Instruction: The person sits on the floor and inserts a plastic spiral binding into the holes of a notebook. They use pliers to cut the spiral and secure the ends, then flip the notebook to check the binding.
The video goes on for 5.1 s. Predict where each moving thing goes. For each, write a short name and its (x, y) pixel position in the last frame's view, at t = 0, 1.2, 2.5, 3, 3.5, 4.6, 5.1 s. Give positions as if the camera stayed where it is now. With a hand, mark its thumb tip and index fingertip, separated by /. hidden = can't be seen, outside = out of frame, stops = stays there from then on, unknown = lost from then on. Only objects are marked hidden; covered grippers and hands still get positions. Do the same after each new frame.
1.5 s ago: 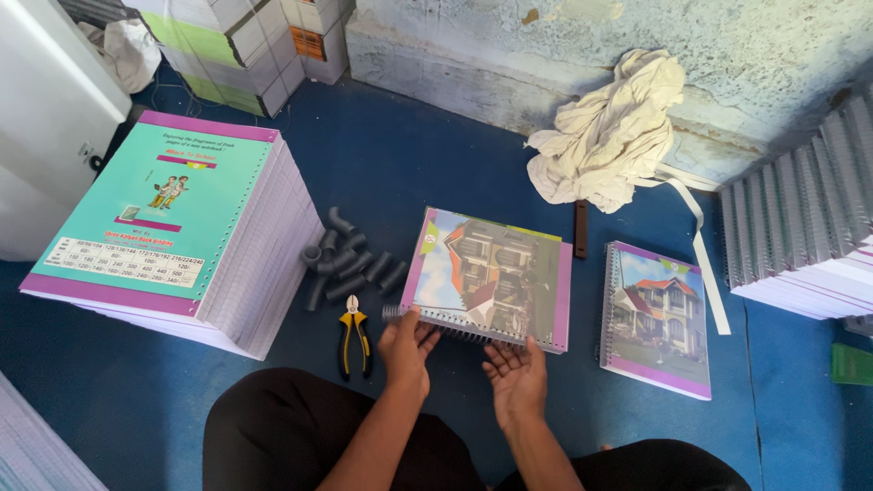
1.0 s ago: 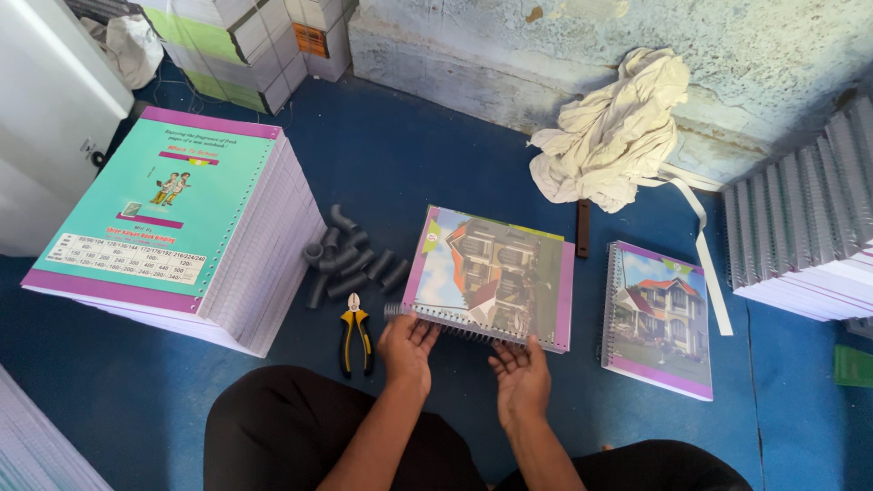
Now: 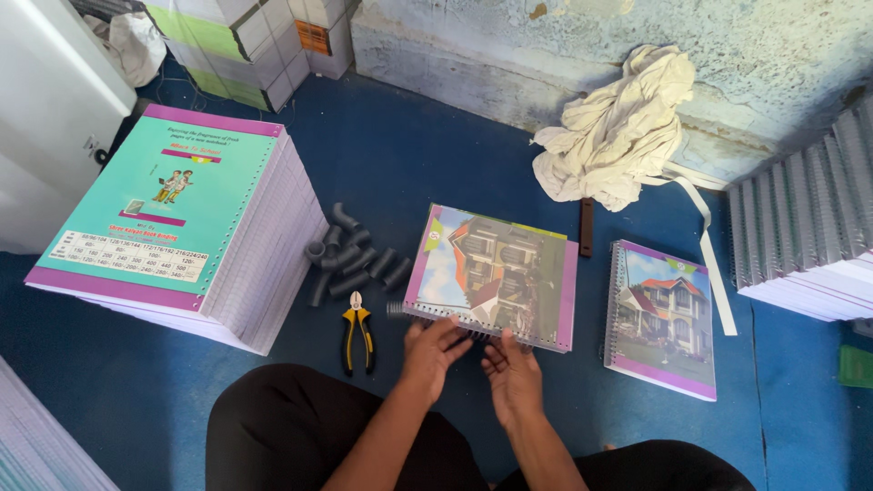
left hand: (453, 318)/(447, 311) (423, 297)/(418, 314) (421, 308)/(425, 306) (411, 306)/(421, 306) (422, 302)/(424, 320) (453, 314)/(446, 321) (432, 315)/(436, 312)
right hand: (506, 332)/(504, 332) (528, 337)/(523, 330) (515, 327)/(508, 338) (514, 336)/(508, 342) (540, 344)/(520, 339) (550, 335)/(527, 330) (548, 330)/(518, 342)

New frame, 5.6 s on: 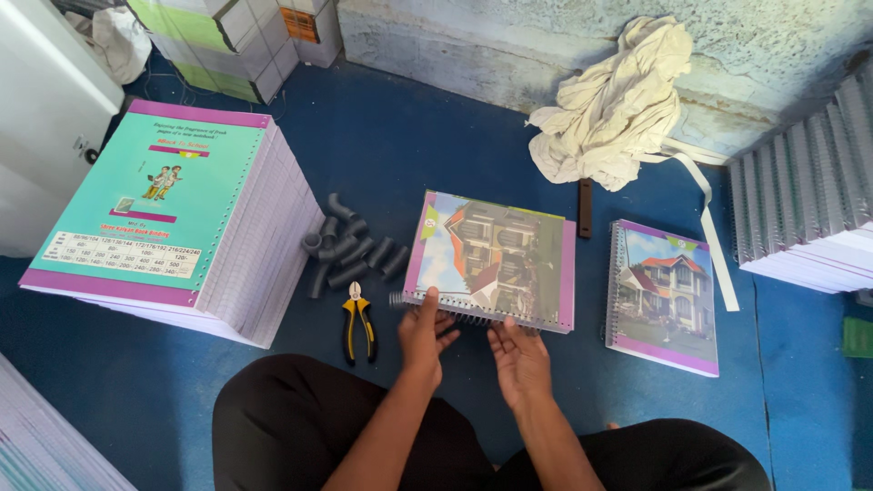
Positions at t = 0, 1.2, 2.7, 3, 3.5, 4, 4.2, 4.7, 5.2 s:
left hand: (434, 293)/(439, 304) (427, 302)/(428, 299) (476, 314)/(472, 305) (477, 306)/(470, 317) (424, 299)/(426, 296) (423, 290)/(419, 301) (424, 285)/(422, 299) (429, 301)/(427, 301) (433, 291)/(442, 302)
right hand: (509, 320)/(515, 311) (518, 308)/(507, 324) (517, 310)/(510, 319) (515, 319)/(514, 308) (512, 317)/(516, 310) (515, 322)/(515, 313) (520, 328)/(524, 315) (523, 310)/(517, 327) (550, 320)/(529, 315)

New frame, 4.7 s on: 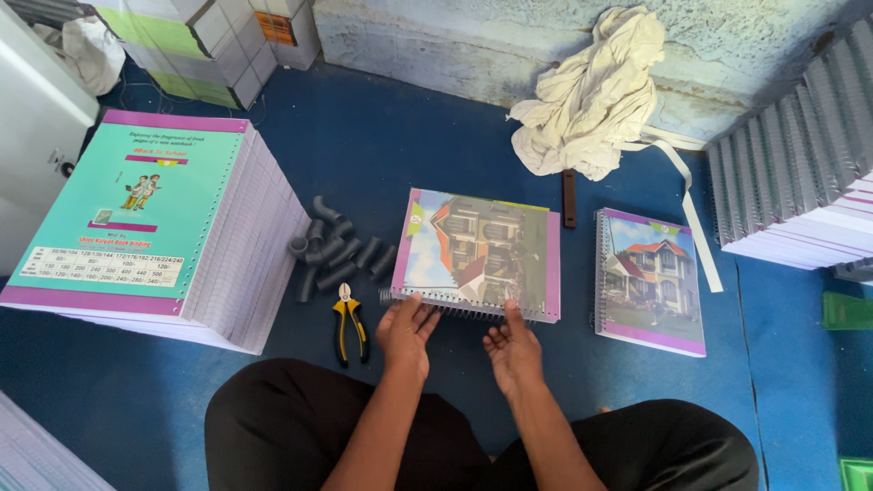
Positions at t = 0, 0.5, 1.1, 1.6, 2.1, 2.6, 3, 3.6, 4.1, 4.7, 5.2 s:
left hand: (416, 298)/(414, 298) (420, 288)/(430, 298) (441, 294)/(445, 295) (458, 302)/(457, 308) (455, 305)/(452, 298) (439, 296)/(445, 295) (441, 295)/(438, 300) (435, 297)/(431, 295) (455, 302)/(453, 298) (450, 299)/(460, 307) (420, 291)/(417, 301)
right hand: (510, 303)/(506, 320) (537, 311)/(516, 307) (538, 308)/(514, 314) (540, 314)/(522, 310) (545, 306)/(515, 314) (512, 309)/(514, 305) (528, 307)/(513, 305) (530, 305)/(514, 308) (509, 303)/(504, 311) (495, 311)/(495, 306) (511, 310)/(507, 308)

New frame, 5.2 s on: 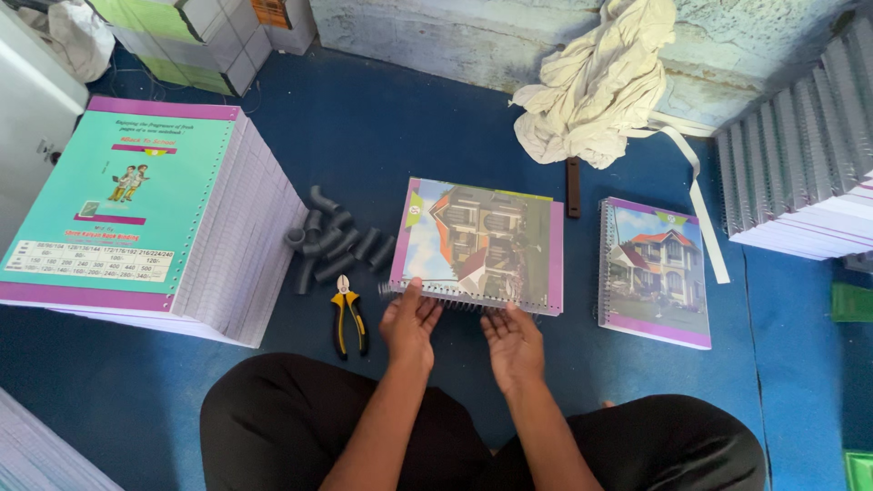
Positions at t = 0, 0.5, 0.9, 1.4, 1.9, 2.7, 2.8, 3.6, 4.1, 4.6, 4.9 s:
left hand: (417, 283)/(415, 293) (405, 282)/(412, 281) (417, 275)/(414, 288) (467, 302)/(464, 296) (465, 297)/(464, 304) (463, 298)/(460, 293) (463, 299)/(461, 292) (462, 291)/(465, 295) (466, 294)/(465, 296) (422, 287)/(429, 283) (422, 284)/(420, 292)
right hand: (510, 302)/(507, 300) (512, 298)/(514, 303) (516, 310)/(518, 303) (523, 301)/(512, 303) (546, 303)/(523, 305) (547, 306)/(527, 306) (547, 301)/(528, 307) (512, 300)/(518, 296) (502, 304)/(504, 290) (506, 289)/(499, 305) (508, 293)/(501, 292)

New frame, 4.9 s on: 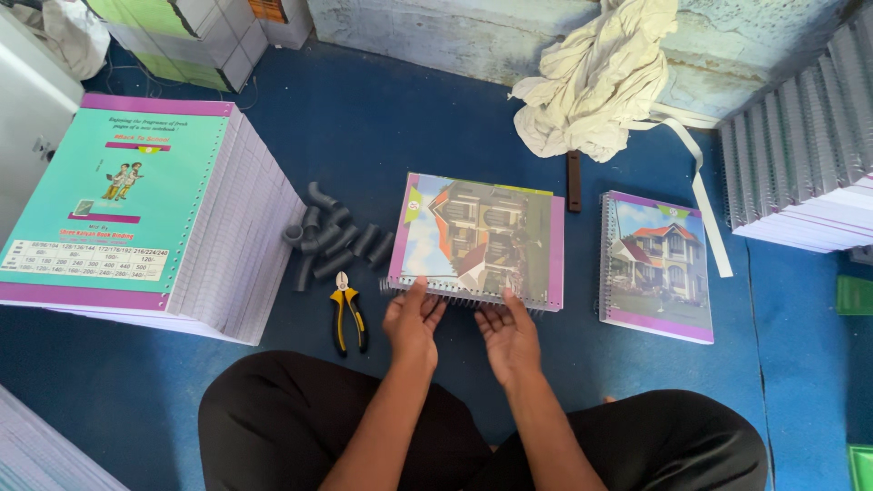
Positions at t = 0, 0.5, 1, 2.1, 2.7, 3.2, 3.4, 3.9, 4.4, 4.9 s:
left hand: (420, 282)/(418, 290) (406, 283)/(409, 276) (410, 271)/(407, 287) (459, 294)/(457, 292) (463, 295)/(459, 291) (460, 295)/(459, 289) (462, 298)/(458, 286) (456, 294)/(456, 289) (432, 287)/(435, 282) (431, 279)/(426, 294)
right hand: (507, 291)/(500, 289) (502, 292)/(501, 297) (504, 302)/(514, 288) (513, 292)/(508, 305) (536, 299)/(520, 301) (552, 295)/(530, 303) (548, 299)/(532, 297) (558, 295)/(533, 298) (557, 293)/(530, 306) (499, 303)/(507, 290)

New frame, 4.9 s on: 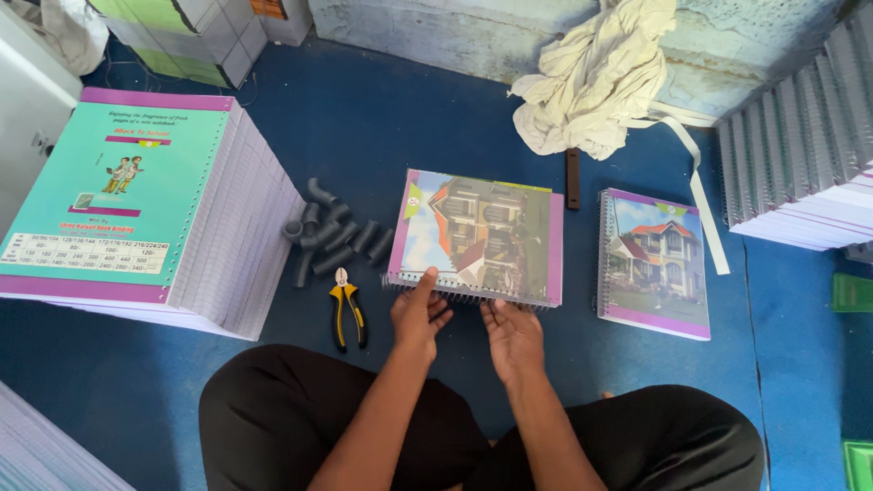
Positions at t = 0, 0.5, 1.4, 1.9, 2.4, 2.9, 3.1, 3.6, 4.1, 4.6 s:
left hand: (432, 274)/(427, 290) (409, 274)/(409, 280) (458, 284)/(450, 289) (415, 278)/(420, 273) (415, 262)/(414, 283) (458, 288)/(453, 279) (459, 279)/(456, 285) (405, 277)/(408, 271) (407, 263)/(415, 275) (466, 293)/(463, 287)
right hand: (501, 298)/(508, 286) (519, 281)/(507, 291) (507, 290)/(499, 286) (512, 287)/(508, 299) (511, 295)/(518, 285) (526, 283)/(516, 296) (525, 294)/(517, 288) (516, 287)/(512, 299) (530, 296)/(525, 295) (558, 300)/(537, 296)

